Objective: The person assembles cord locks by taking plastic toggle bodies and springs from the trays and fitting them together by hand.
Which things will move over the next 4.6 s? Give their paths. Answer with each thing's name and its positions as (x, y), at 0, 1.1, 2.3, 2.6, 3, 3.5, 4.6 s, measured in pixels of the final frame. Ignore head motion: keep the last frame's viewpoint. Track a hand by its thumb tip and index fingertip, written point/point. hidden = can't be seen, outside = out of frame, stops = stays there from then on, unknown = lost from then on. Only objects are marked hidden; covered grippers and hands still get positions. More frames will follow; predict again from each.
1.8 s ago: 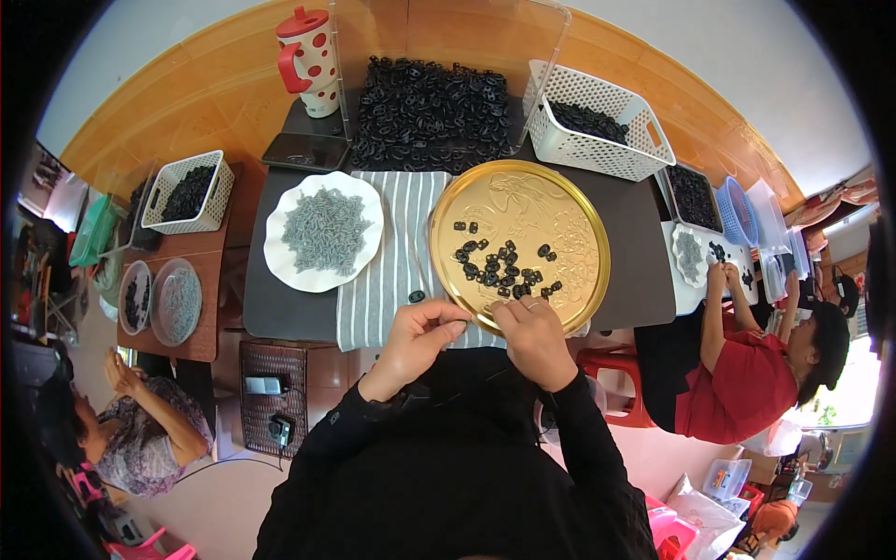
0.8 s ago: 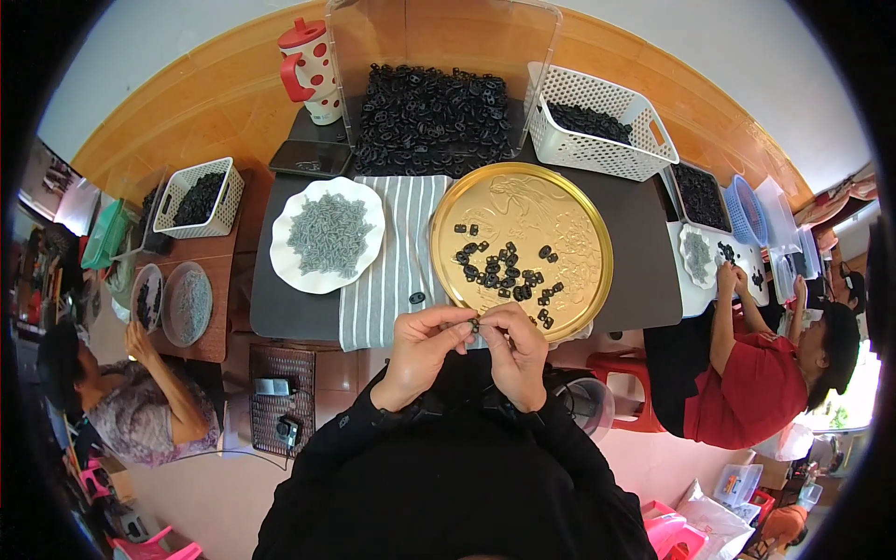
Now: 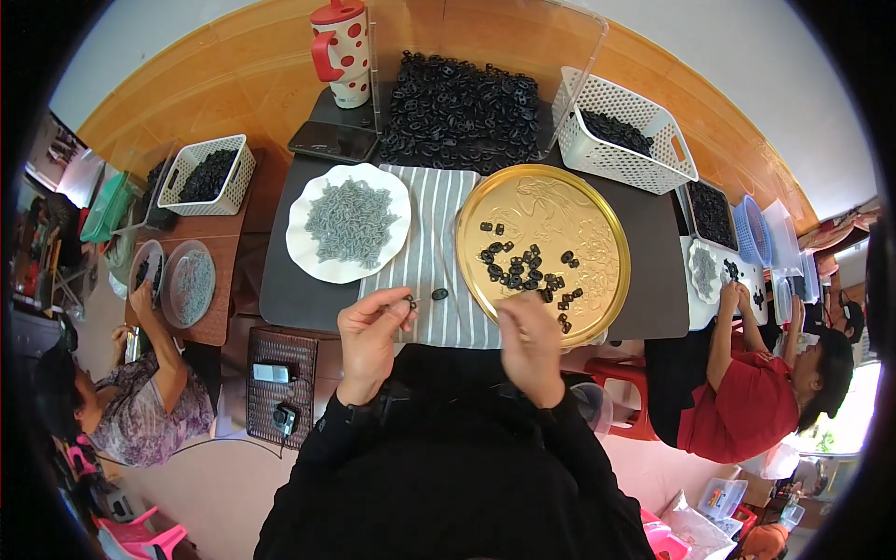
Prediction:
black oval toggle body: (440, 294) hidden (466, 307) (464, 315) (460, 318) (459, 321) (461, 329)
small black toggle plunger: (410, 301) (410, 303) (426, 308) (446, 317) (451, 320) (452, 322) hidden
left hand: (405, 305)/(409, 289) (404, 307)/(408, 292) (419, 312)/(424, 296) (442, 322)/(447, 306) (442, 324)/(449, 308) (447, 328)/(453, 311) (456, 342)/(462, 317)
right hand: (506, 315)/(502, 303) (448, 317)/(446, 310) (469, 312)/(463, 301) (473, 314)/(464, 299) (469, 319)/(462, 303) (470, 320)/(463, 310) (473, 325)/(467, 324)

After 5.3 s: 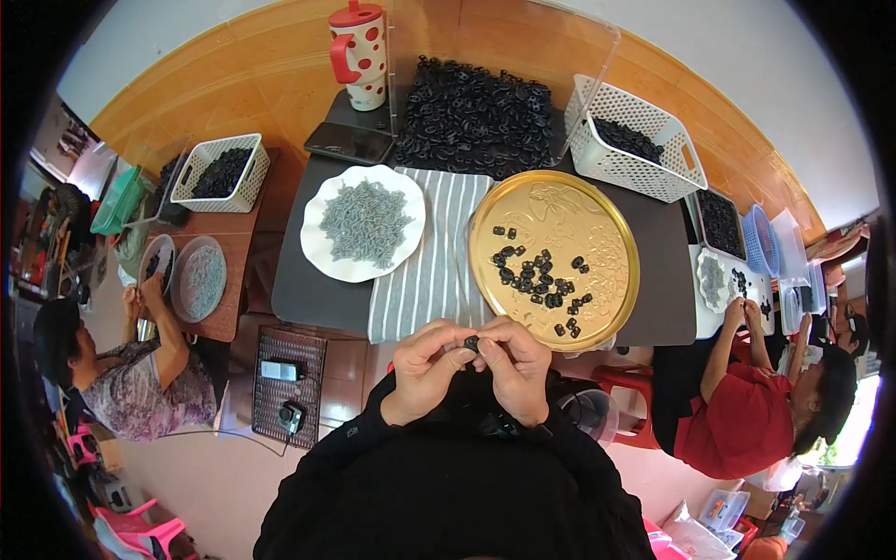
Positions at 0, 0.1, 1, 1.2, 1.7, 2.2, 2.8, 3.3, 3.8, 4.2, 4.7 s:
small black toggle plunger: hidden hidden hidden hidden hidden (515, 341) (458, 301) stops
small metal spring: hidden hidden hidden hidden hidden hidden hidden (526, 327) (525, 325) (526, 325) (548, 314)
left hand: (470, 351)/(474, 332) (471, 350)/(475, 328) (459, 341)/(464, 325) (466, 343)/(471, 328) (481, 339)/(486, 324) (506, 339)/(511, 338) (459, 307)/(458, 291) (514, 330)/(521, 321) stops
right hand: (486, 341)/(480, 339) (491, 338)/(485, 335) (543, 260)/(540, 252) (527, 250)/(526, 241) (533, 286)/(541, 281) (531, 343)/(530, 338) (535, 333)/(532, 327) (531, 323)/(527, 320) (529, 327)/(534, 315) (532, 325)/(540, 313) (555, 313)/(556, 305)

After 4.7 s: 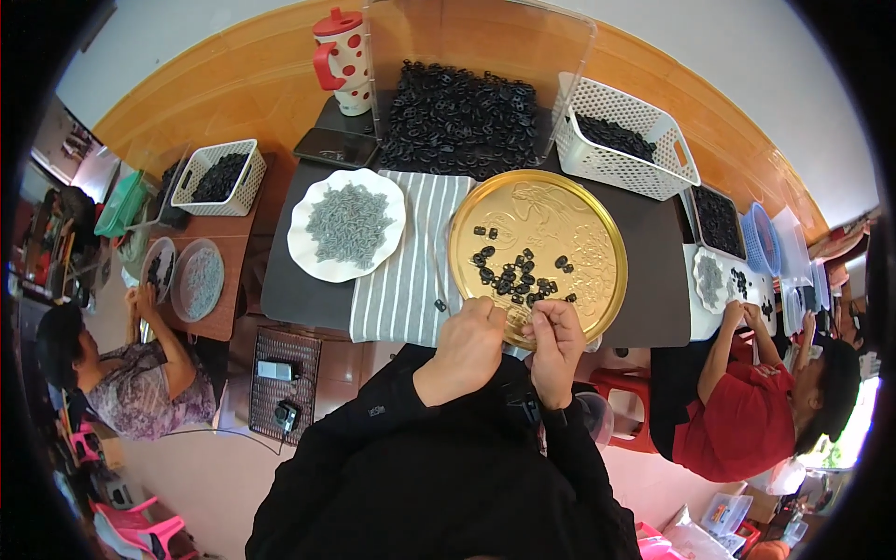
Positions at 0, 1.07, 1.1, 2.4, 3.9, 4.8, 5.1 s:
small black toggle plunger: (440, 305) hidden hidden (483, 335) (484, 334) (477, 327) (485, 339)
small metal spring: (531, 314) (495, 328) (495, 328) (486, 332) hidden hidden hidden
left hand: (496, 327)/(500, 321) (436, 315)/(440, 306) (436, 315)/(440, 306) (475, 334)/(489, 324) (476, 335)/(482, 328) (468, 324)/(471, 305) (479, 339)/(490, 307)
right hand: (538, 313)/(538, 305) (502, 326)/(502, 316) (503, 326)/(504, 316) (492, 333)/(496, 312) (489, 340)/(489, 338) (544, 308)/(545, 300) (532, 310)/(525, 303)

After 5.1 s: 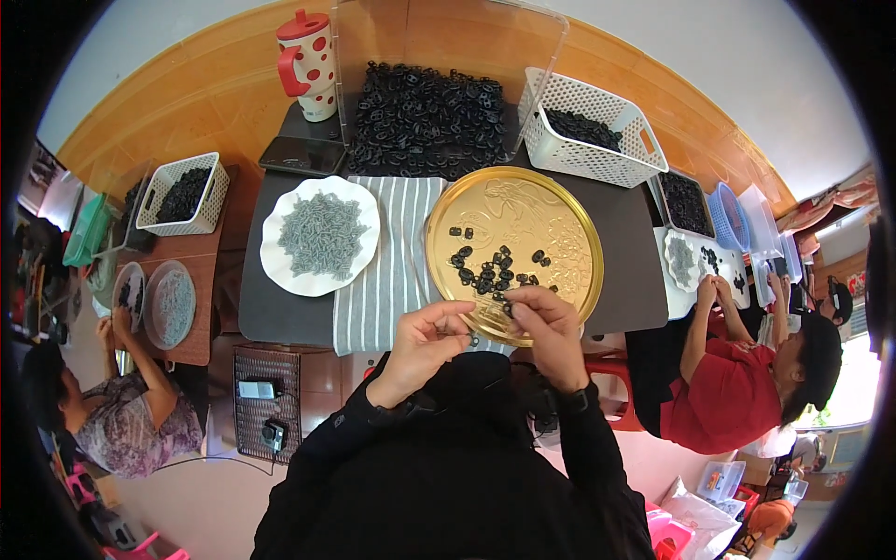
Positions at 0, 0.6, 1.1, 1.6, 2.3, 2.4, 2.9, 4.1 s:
black oval toggle body: (508, 308) (480, 326) (477, 327) (475, 330) (480, 335) (480, 335) (480, 335) hidden
right hand: (517, 308)/(509, 301) (491, 322)/(486, 319) (487, 324)/(483, 322) (474, 345)/(479, 319) (478, 348)/(483, 323) (478, 348)/(483, 323) (480, 345)/(486, 326) (537, 283)/(533, 274)

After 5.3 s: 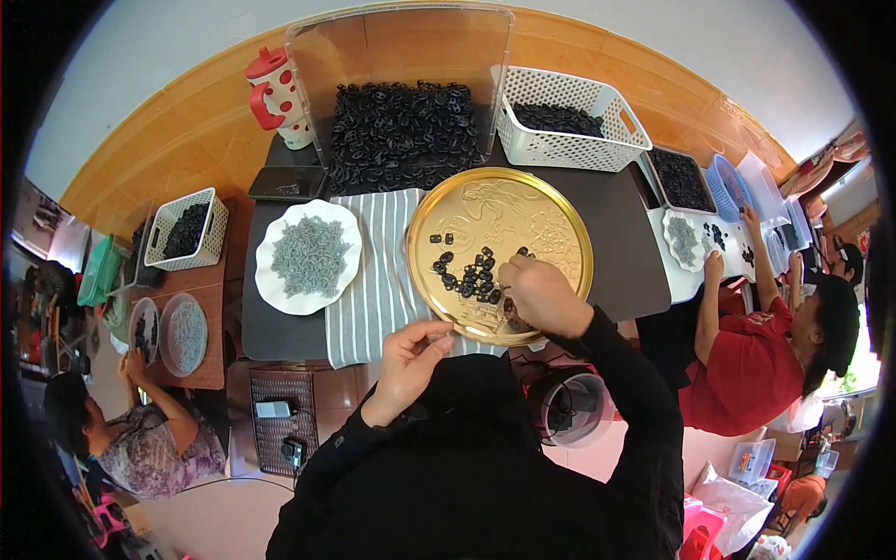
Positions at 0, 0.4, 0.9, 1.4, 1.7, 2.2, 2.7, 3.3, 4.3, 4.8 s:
small black toggle plunger: hidden hidden (435, 334) (435, 337) (440, 338) (460, 339) (458, 338) (457, 338) (450, 338) (449, 335)
small metal spring: hidden hidden hidden hidden (466, 317) (458, 324) (455, 325) (455, 333) hidden hidden
left hand: (448, 341)/(454, 328) (451, 344)/(456, 327) (430, 336)/(435, 326) (431, 339)/(436, 329) (436, 340)/(443, 328) (452, 343)/(446, 307) (452, 341)/(446, 307) (451, 343)/(451, 326) (442, 342)/(444, 330) (441, 341)/(444, 329)
right hand: (508, 296)/(507, 287) (463, 349)/(465, 339) (467, 339)/(473, 330) (471, 335)/(474, 329) (471, 325)/(477, 322) (466, 323)/(466, 309) (463, 325)/(461, 311) (467, 324)/(458, 310) (536, 298)/(535, 287) (510, 306)/(505, 295)

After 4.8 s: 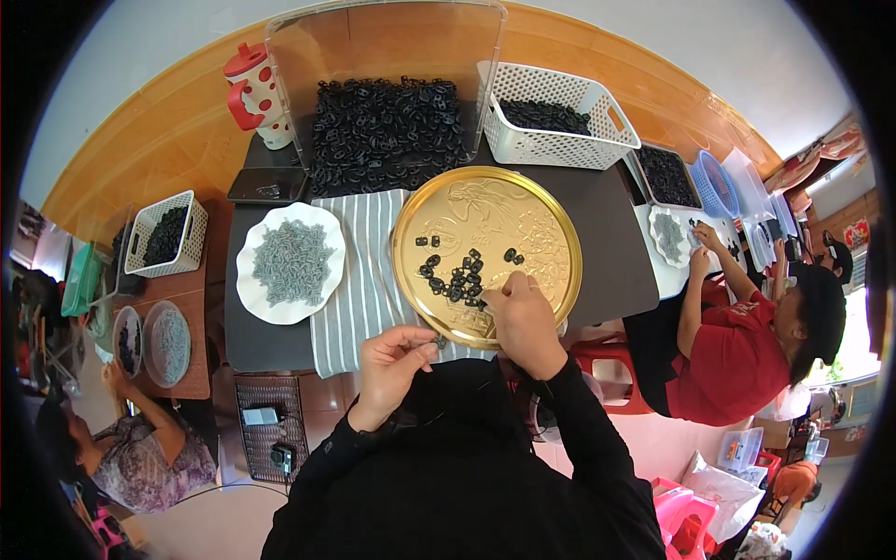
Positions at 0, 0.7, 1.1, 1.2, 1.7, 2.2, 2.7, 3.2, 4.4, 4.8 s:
black oval toggle body: (479, 305) (473, 312) (455, 325) (455, 326) (452, 328) (452, 334) (451, 338) (450, 336) (454, 347) (455, 346)
left hand: (431, 346)/(435, 334) (447, 348)/(449, 318) (448, 344)/(450, 315) (447, 344)/(449, 315) (443, 348)/(445, 321) (443, 351)/(446, 325) (444, 349)/(447, 326) (443, 348)/(444, 324) (447, 355)/(448, 337) (448, 354)/(450, 337)
right hand: (500, 310)/(495, 298) (483, 315)/(481, 310) (466, 323)/(461, 319) (466, 323)/(461, 319) (464, 327)/(459, 319) (462, 333)/(458, 330) (461, 338)/(457, 334) (454, 349)/(451, 322) (459, 353)/(457, 334) (462, 351)/(457, 336)

